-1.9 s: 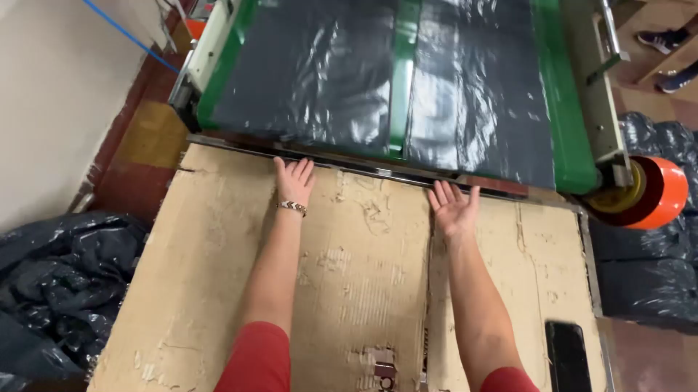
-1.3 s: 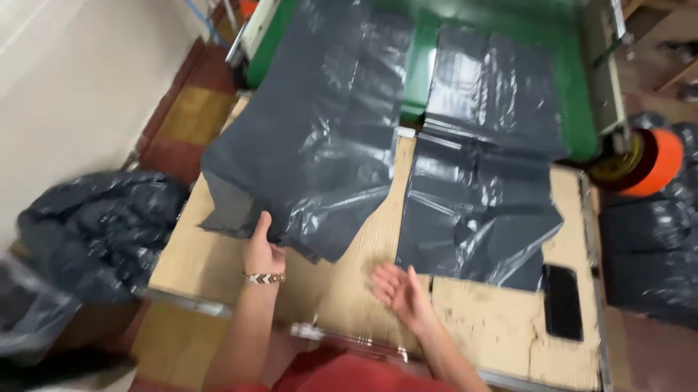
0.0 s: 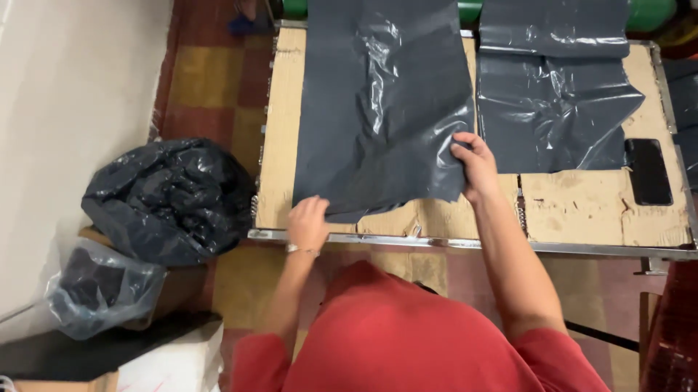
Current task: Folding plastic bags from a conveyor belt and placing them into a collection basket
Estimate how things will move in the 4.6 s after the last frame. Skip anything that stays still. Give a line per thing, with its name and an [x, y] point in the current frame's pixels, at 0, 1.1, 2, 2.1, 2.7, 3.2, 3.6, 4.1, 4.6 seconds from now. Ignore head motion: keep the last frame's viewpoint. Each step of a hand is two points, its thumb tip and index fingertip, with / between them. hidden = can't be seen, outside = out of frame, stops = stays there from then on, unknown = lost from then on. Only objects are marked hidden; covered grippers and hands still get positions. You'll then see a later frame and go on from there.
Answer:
dark gray plastic bag bundle: [382, 109] [382, 107] [378, 100] [380, 94] [380, 142] [383, 144] [386, 171] [405, 171] [351, 165]
dark gray plastic bag bundle: [556, 76] [556, 76] [556, 76] [556, 76] [556, 76] [556, 76] [556, 76] [556, 76] [570, 91]
left hand: [319, 212]/[328, 202] [289, 43]/[300, 86] [382, 111]/[380, 99] [354, 94]/[365, 90] [305, 125]/[280, 114] [358, 184]/[345, 148] [372, 246]/[359, 242] [350, 165]/[342, 172] [329, 143]/[315, 122]
right hand: [453, 148]/[456, 136] [447, 60]/[449, 63] [416, 41]/[427, 38] [418, 47]/[429, 35] [466, 157]/[453, 155] [411, 138]/[423, 111] [373, 243]/[367, 229] [436, 202]/[424, 207] [579, 176]/[580, 173]

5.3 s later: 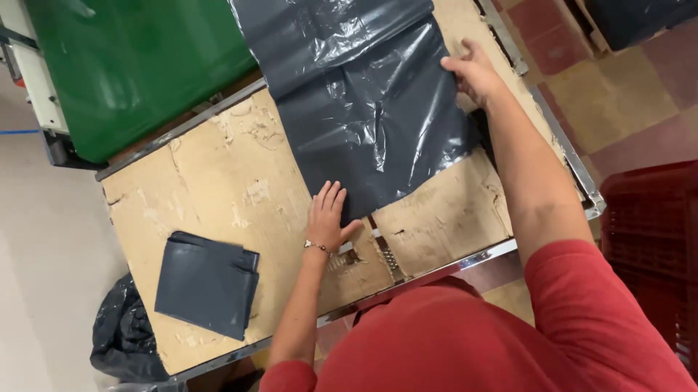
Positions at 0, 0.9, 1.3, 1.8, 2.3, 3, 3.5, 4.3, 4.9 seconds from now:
dark gray plastic bag bundle: [354, 93] [375, 78] [385, 181] [372, 171] [374, 145] [374, 146] [390, 163] [393, 188] [402, 208]
left hand: [360, 219]/[344, 189] [320, 217]/[316, 207] [321, 340]/[324, 331] [166, 191]/[185, 180] [285, 152]/[277, 158] [370, 160]/[356, 133] [311, 149]/[337, 144] [375, 199]/[361, 171] [413, 286]/[405, 275]
right hand: [442, 61]/[464, 40] [454, 86]/[468, 64] [503, 215]/[494, 204] [510, 146]/[519, 140] [418, 76]/[430, 76] [396, 78]/[429, 58] [425, 109]/[430, 93] [353, 195]/[351, 164] [402, 282]/[392, 273]

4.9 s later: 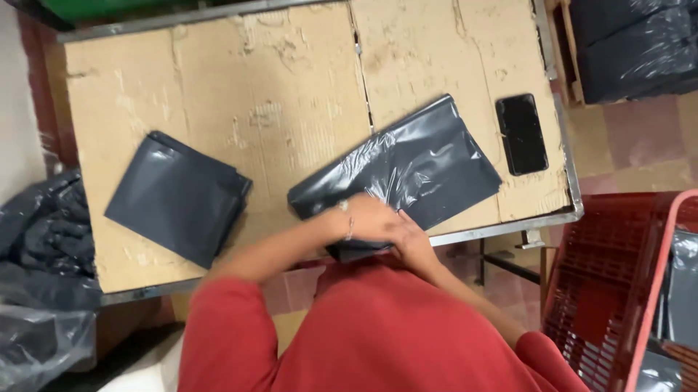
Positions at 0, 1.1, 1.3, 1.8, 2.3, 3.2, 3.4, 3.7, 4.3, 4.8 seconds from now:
dark gray plastic bag bundle: [178, 198] [178, 198] [178, 198] [197, 192] [194, 221] [622, 384] [595, 372] [602, 381] [597, 372] hidden
dark gray plastic bag bundle: [398, 174] [427, 183] [234, 175] [195, 189] [193, 218] [629, 386] [602, 374] [609, 383] [603, 372] hidden
left hand: [405, 243]/[394, 234] [341, 201]/[329, 192] [160, 185]/[131, 186] [162, 173]/[136, 164] [193, 202]/[182, 180] [407, 225]/[412, 213] [417, 224]/[422, 211] [426, 223]/[429, 210] [349, 208]/[347, 197] [253, 163]/[251, 157]
right hand: [387, 242]/[379, 230] [425, 204]/[425, 194] [297, 189]/[301, 186] [230, 213]/[238, 200] [205, 223]/[230, 149] outside outside outside [572, 356]/[626, 340] [562, 229]/[576, 219]

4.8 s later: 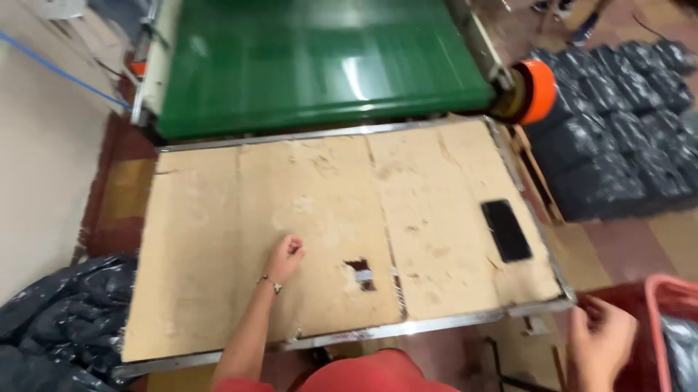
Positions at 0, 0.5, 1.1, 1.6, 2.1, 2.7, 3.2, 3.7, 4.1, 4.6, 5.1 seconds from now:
dark gray plastic bag bundle: hidden outside outside [187, 71] [162, 227] [169, 237] [188, 208] [213, 173] [200, 190] [193, 195] [203, 189]
dark gray plastic bag bundle: hidden outside outside [323, 75] [349, 185] stops
left hand: [304, 249]/[302, 244] [274, 173]/[272, 176] [240, 135]/[254, 137] [231, 181]/[228, 187] [192, 328]/[188, 326] [210, 266]/[212, 269] [235, 274]/[226, 267] [246, 253]/[241, 248] [267, 286]/[250, 267] [257, 310]/[254, 299] [285, 266]/[272, 233]
right hand: [582, 312]/[592, 303] [391, 183]/[392, 180] [382, 120]/[374, 125] [384, 185]/[363, 188] [337, 256]/[349, 240] [317, 273]/[329, 255] [327, 276]/[332, 263] [321, 279]/[327, 272] [323, 276]/[329, 271] [327, 272]/[328, 271] [311, 215]/[336, 212]

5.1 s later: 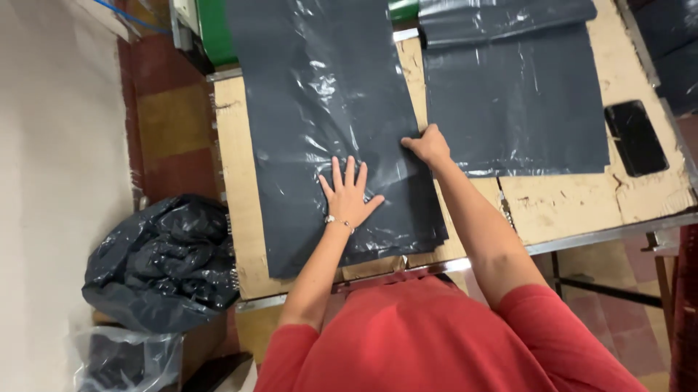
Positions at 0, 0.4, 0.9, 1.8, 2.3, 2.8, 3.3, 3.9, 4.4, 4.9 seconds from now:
dark gray plastic bag bundle: [333, 125] [330, 120] [325, 129] [327, 198] [336, 160] [333, 153] [329, 187] [340, 200] [352, 194] [350, 229]
left hand: [383, 200]/[364, 165] [384, 201]/[367, 168] [361, 286]/[327, 241] [246, 219]/[251, 197] [255, 138]/[245, 147] [298, 133]/[286, 118] [249, 173]/[284, 170] [347, 189]/[330, 164] [320, 268]/[313, 264] [357, 294]/[348, 292]
right hand: [400, 141]/[425, 135] [390, 141]/[405, 136] [397, 176]/[412, 142] [490, 188]/[480, 179] [379, 100]/[387, 95] [354, 92]/[340, 48] [395, 167]/[393, 167] [317, 196]/[315, 160] [352, 269]/[333, 231] [356, 287]/[346, 274]

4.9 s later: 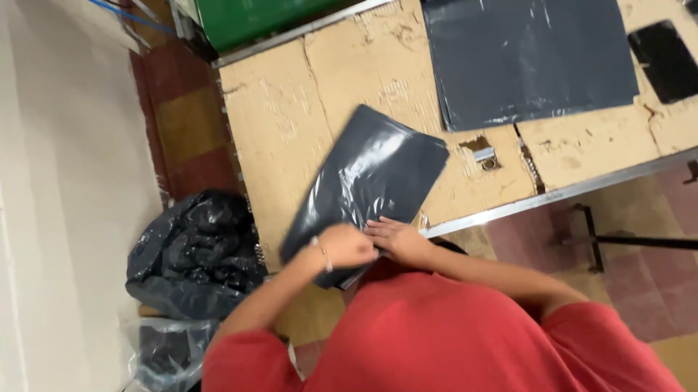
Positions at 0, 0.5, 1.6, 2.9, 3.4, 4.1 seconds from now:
dark gray plastic bag bundle: [365, 191] [371, 180] [345, 185] stops
dark gray plastic bag bundle: [529, 54] [529, 54] [620, 4] [521, 48] [525, 41] [533, 89]
left hand: [379, 256]/[370, 256] [321, 187]/[316, 194] [578, 135]/[578, 133] [451, 36]/[424, 8] [486, 67]/[491, 66] [488, 152]/[468, 127]
right hand: [378, 251]/[367, 238] [426, 193]/[419, 196] [565, 145]/[554, 139] outside outside [633, 125]/[612, 111]

